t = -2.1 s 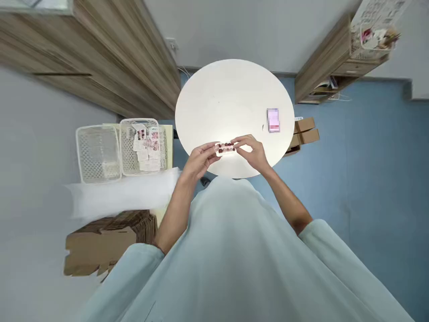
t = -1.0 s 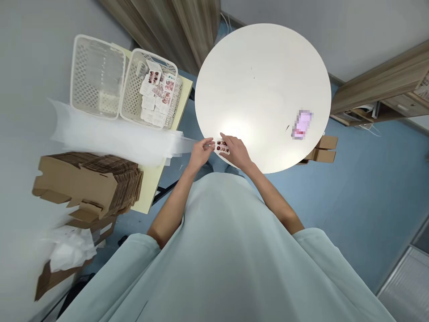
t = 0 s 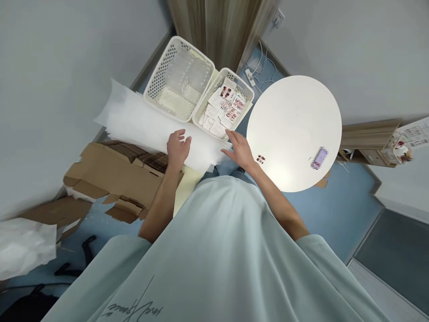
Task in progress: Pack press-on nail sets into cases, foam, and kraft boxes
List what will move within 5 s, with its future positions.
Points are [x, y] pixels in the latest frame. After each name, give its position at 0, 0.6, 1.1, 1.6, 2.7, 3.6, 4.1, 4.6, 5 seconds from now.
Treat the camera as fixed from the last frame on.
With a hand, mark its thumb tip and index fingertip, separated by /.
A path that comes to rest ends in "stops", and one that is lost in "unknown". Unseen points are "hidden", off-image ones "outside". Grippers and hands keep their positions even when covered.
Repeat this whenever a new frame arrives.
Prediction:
clear hinged plastic case: hidden hidden hidden [182, 96] [308, 165] [310, 170] [303, 165] [275, 154] [253, 160]
left hand: [190, 138]/[187, 130] [173, 107]/[170, 102] [197, 113]/[178, 105] [196, 105]/[178, 92] [310, 178]/[306, 151] [320, 158]/[301, 162] [311, 155]/[295, 154] [279, 146]/[268, 144] [255, 153]/[243, 152]
right hand: [222, 148]/[223, 129] [208, 136]/[207, 118] [216, 137]/[217, 121] [232, 143]/[235, 128] [307, 174]/[310, 156] [314, 185]/[307, 165] [304, 186]/[298, 175] [271, 166]/[272, 162] [260, 162]/[261, 156]

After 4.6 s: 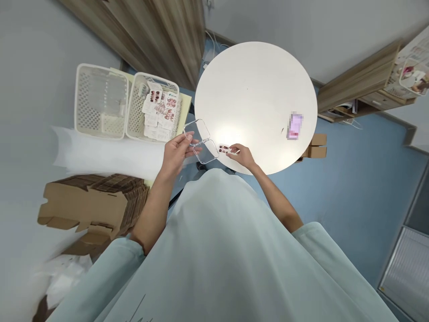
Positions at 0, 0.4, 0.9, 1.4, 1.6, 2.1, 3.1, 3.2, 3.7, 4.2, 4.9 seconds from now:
white card of dark red press-on nails: [224, 149] [224, 148] [228, 149] [251, 148] [242, 157] [241, 165] [242, 170] [243, 170] [243, 162] [244, 155] [229, 148]
clear hinged plastic case: [202, 142] [183, 156] [199, 151] [232, 150] [238, 152] [241, 157] [242, 162] [243, 162] [244, 160] [243, 154] [230, 145]
left hand: [194, 133]/[194, 134] [171, 149]/[173, 151] [192, 143]/[193, 145] [229, 141]/[229, 142] [236, 142]/[235, 142] [241, 145]/[239, 145] [236, 167]/[234, 161] [238, 167]/[236, 162] [237, 155]/[236, 151] [236, 149]/[236, 146] [227, 153]/[224, 138]
right hand: [226, 154]/[228, 149] [226, 153]/[227, 146] [233, 149]/[234, 146] [255, 150]/[259, 144] [247, 157]/[249, 152] [246, 164]/[245, 159] [251, 138]/[251, 146] [252, 137]/[251, 145] [256, 167]/[253, 160] [251, 165]/[249, 165] [235, 154]/[236, 156]

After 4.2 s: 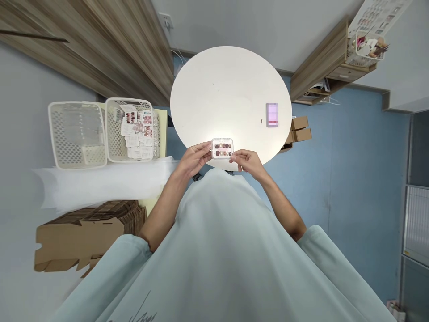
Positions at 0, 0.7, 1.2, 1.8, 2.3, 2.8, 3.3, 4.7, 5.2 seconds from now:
white card of dark red press-on nails: [223, 149] [208, 146] [200, 147] [201, 151] stops
clear hinged plastic case: [223, 148] [208, 143] [199, 146] [202, 150] stops
white foam wrapping sheet: hidden hidden hidden hidden [118, 178] [118, 178] [114, 178] [237, 118] [231, 118]
left hand: [214, 145]/[215, 143] [205, 151]/[202, 139] [197, 152]/[195, 147] [196, 157]/[196, 151] [147, 176]/[149, 169] [105, 200]/[108, 193] [93, 207]/[99, 200] [238, 106]/[224, 91] [225, 122]/[226, 116]
right hand: [230, 155]/[231, 158] [213, 149]/[218, 153] [206, 152]/[206, 153] [207, 156]/[207, 157] [164, 160]/[164, 158] [130, 186]/[132, 183] [133, 185]/[137, 186] [255, 134]/[253, 138] [245, 141]/[244, 144]

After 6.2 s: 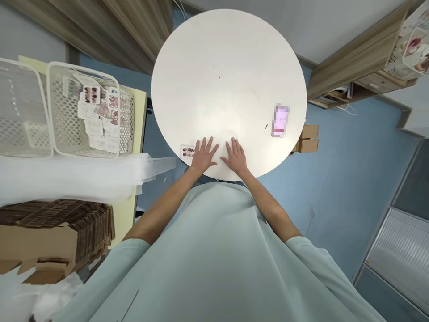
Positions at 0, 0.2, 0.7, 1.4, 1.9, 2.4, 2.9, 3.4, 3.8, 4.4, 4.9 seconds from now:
white card of dark red press-on nails: [188, 152] [188, 152] [190, 152] [216, 154] [216, 155] hidden hidden hidden hidden hidden hidden
clear hinged plastic case: [188, 151] [188, 151] [190, 152] [216, 153] [216, 154] [214, 155] [211, 156] [213, 155] [214, 156] hidden hidden
white foam wrapping sheet: [219, 125] [219, 125] [219, 125] [220, 129] [222, 131] [212, 128] [213, 128] [213, 129] [213, 129] [215, 134] [212, 135]
left hand: [221, 166]/[220, 144] [220, 166]/[218, 142] [187, 160]/[191, 145] [212, 160]/[215, 150] [214, 162]/[216, 150] [207, 153]/[206, 154] [205, 156]/[206, 158] [204, 157]/[205, 159] [203, 156]/[200, 152] [219, 176]/[220, 156] [213, 172]/[219, 157]
right hand: [221, 156]/[227, 142] [223, 157]/[228, 142] [237, 159]/[243, 149] [238, 159]/[239, 158] [232, 160]/[235, 154] [210, 163]/[210, 152] [214, 159]/[217, 153] [218, 156]/[221, 156] [217, 156]/[220, 156] [220, 158]/[225, 158] [228, 163]/[218, 156]

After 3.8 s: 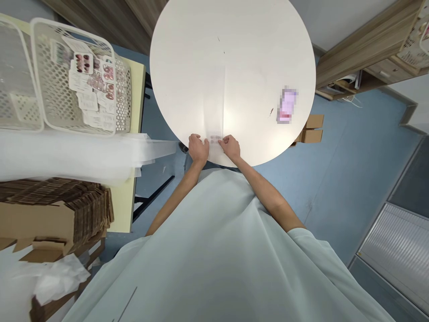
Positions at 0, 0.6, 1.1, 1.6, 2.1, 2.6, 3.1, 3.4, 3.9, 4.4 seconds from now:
white foam wrapping sheet: [214, 113] [216, 118] [213, 118] [211, 117] [213, 117] [215, 118] [214, 119] [214, 122] [213, 117] [215, 115]
left hand: [204, 140]/[201, 136] [220, 161]/[222, 141] [214, 157]/[220, 142] [212, 140]/[210, 137] [205, 131]/[208, 134] [205, 131]/[208, 134] [218, 141]/[218, 126] [216, 142]/[214, 131] [210, 130]/[208, 131] [216, 122]/[215, 114]
right hand: [219, 140]/[222, 141] [221, 143]/[227, 143] [230, 148]/[219, 140] [221, 134]/[221, 133] [218, 130]/[222, 132] [219, 139]/[214, 128] [219, 139]/[216, 129] [220, 140]/[219, 133] [220, 126]/[222, 131] [218, 121]/[215, 114]

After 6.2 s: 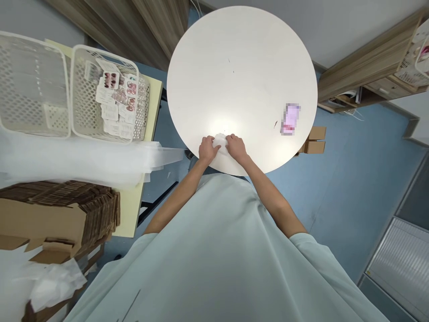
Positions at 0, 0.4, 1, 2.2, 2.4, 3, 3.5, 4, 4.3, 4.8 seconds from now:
white foam wrapping sheet: [220, 142] [219, 150] [194, 139] [194, 140] [194, 140] [194, 140] [194, 140] [194, 140] hidden hidden
flat kraft box blank: [41, 227] [41, 227] [41, 227] [41, 227] [41, 227] [39, 223] [39, 224] outside outside [202, 122]
left hand: [219, 146]/[215, 140] [216, 149]/[211, 145] [189, 138]/[188, 139] [138, 185]/[138, 175] [104, 199]/[103, 188] [80, 228]/[90, 219] [75, 229]/[91, 219] outside outside [199, 162]/[218, 156]
right hand: [228, 145]/[225, 142] [222, 154]/[226, 154] [196, 145]/[202, 143] [185, 165]/[185, 167] [161, 175]/[163, 176] [79, 211]/[83, 212] [103, 220]/[103, 215] [54, 238]/[66, 234] outside [245, 152]/[246, 159]

